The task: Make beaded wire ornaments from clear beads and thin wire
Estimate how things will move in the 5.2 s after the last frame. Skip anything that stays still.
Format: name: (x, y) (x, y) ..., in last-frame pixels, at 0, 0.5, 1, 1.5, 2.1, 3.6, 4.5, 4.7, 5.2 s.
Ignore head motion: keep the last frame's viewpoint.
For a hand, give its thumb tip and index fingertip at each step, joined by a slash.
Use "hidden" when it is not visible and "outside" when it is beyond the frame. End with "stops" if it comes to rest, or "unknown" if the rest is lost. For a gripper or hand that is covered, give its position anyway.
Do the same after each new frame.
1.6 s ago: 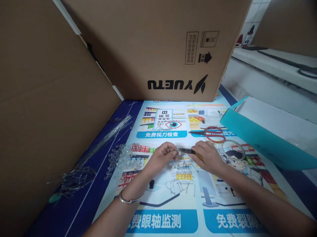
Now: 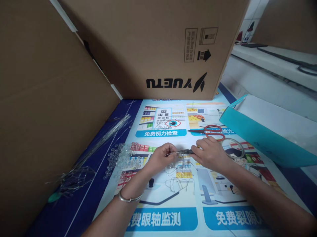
yellow-handled needle-nose pliers: (189, 152) (189, 152) (189, 152) (189, 153) (189, 153) (190, 149) (191, 146) stops
clear beaded wire ring: (175, 161) (175, 161) (175, 162) (175, 162) (175, 162) (177, 159) (174, 156) stops
left hand: (177, 153)/(176, 153) (177, 154)/(176, 153) (177, 154)/(176, 153) (177, 154)/(176, 153) (177, 154)/(176, 153) (177, 152)/(176, 152) (174, 148)/(172, 148) (173, 148)/(172, 148) (172, 146)/(173, 144)
right hand: (193, 155)/(195, 150) (192, 155)/(196, 151) (192, 155)/(196, 153) (192, 156)/(196, 154) (192, 156)/(196, 154) (192, 152)/(193, 149) (192, 149)/(193, 144) stops

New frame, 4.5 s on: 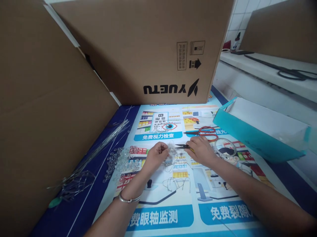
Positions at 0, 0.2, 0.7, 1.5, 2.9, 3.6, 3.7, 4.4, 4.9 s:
left hand: (170, 149)/(168, 149) (169, 149)/(168, 150) (168, 148)/(169, 146) (166, 146)/(169, 145) (160, 148)/(163, 147) (162, 146)/(164, 144) (163, 147)/(165, 144) (163, 148)/(165, 144) (163, 150)/(165, 144)
right hand: (187, 149)/(188, 145) (187, 150)/(188, 145) (187, 151)/(187, 144) (187, 150)/(186, 146) (186, 156)/(180, 154) stops

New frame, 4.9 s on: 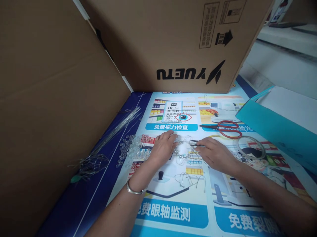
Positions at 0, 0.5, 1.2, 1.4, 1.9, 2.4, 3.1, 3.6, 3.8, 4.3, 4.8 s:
yellow-handled needle-nose pliers: (199, 144) (199, 144) (199, 143) (199, 144) (202, 144) (202, 144) (204, 143) (208, 143) stops
clear beaded wire ring: (183, 148) (183, 148) (183, 149) (185, 155) (185, 150) (186, 150) (189, 149) (187, 156) (186, 154) (184, 151) (183, 153)
left hand: (177, 143)/(179, 136) (177, 144)/(179, 136) (168, 147)/(179, 141) (176, 155)/(191, 154) (179, 156)/(183, 156) (178, 153)/(183, 153) (176, 151)/(186, 151) (177, 154)/(180, 156) (179, 151)/(179, 152) (179, 148)/(177, 146) (175, 147)/(172, 145)
right hand: (202, 153)/(196, 150) (202, 153)/(197, 151) (202, 153)/(196, 151) (201, 152)/(196, 151) (203, 152)/(197, 151) (202, 155)/(197, 150) (202, 150)/(198, 147) (202, 156)/(199, 155) (200, 155)/(198, 155) (198, 151)/(198, 146) (198, 152)/(198, 144)

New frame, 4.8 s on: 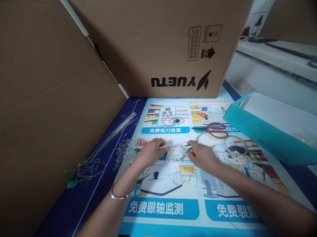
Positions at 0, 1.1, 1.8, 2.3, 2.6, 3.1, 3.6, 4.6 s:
left hand: (168, 148)/(166, 146) (174, 153)/(173, 153) (174, 152)/(173, 153) (175, 153)/(173, 153) (176, 151)/(175, 154) (181, 166)/(185, 166) (168, 155)/(172, 149) (177, 168)/(172, 143)
right hand: (189, 151)/(190, 144) (188, 156)/(182, 153) (185, 157)/(182, 152) (186, 158)/(183, 153) (185, 157)/(183, 153) (187, 157)/(182, 152) (193, 149)/(187, 146) (182, 164)/(178, 141)

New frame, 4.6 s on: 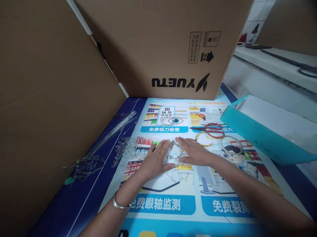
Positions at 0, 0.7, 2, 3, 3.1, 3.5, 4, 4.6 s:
left hand: (175, 166)/(171, 142) (170, 162)/(170, 142) (169, 162)/(169, 142) (172, 163)/(169, 144) stops
right hand: (181, 161)/(177, 140) (180, 161)/(176, 140) (183, 156)/(178, 138) (179, 161)/(177, 141) (179, 160)/(177, 140) (176, 142)/(173, 141) (174, 140)/(174, 140) (177, 140)/(175, 140)

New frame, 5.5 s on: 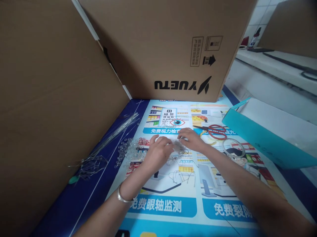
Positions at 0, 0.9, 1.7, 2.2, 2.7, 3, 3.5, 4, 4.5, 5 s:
yellow-handled needle-nose pliers: (202, 137) (202, 137) (202, 137) (202, 137) (202, 137) (202, 137) (202, 137) (202, 137) (198, 140) (187, 139)
right hand: (181, 140)/(178, 139) (181, 140)/(178, 138) (185, 147)/(187, 148) (195, 163)/(194, 165) (197, 163)/(196, 161) (199, 156)/(198, 157) (208, 145)/(206, 147) (217, 145)/(203, 136) (208, 141)/(203, 139) (194, 142)/(197, 145)

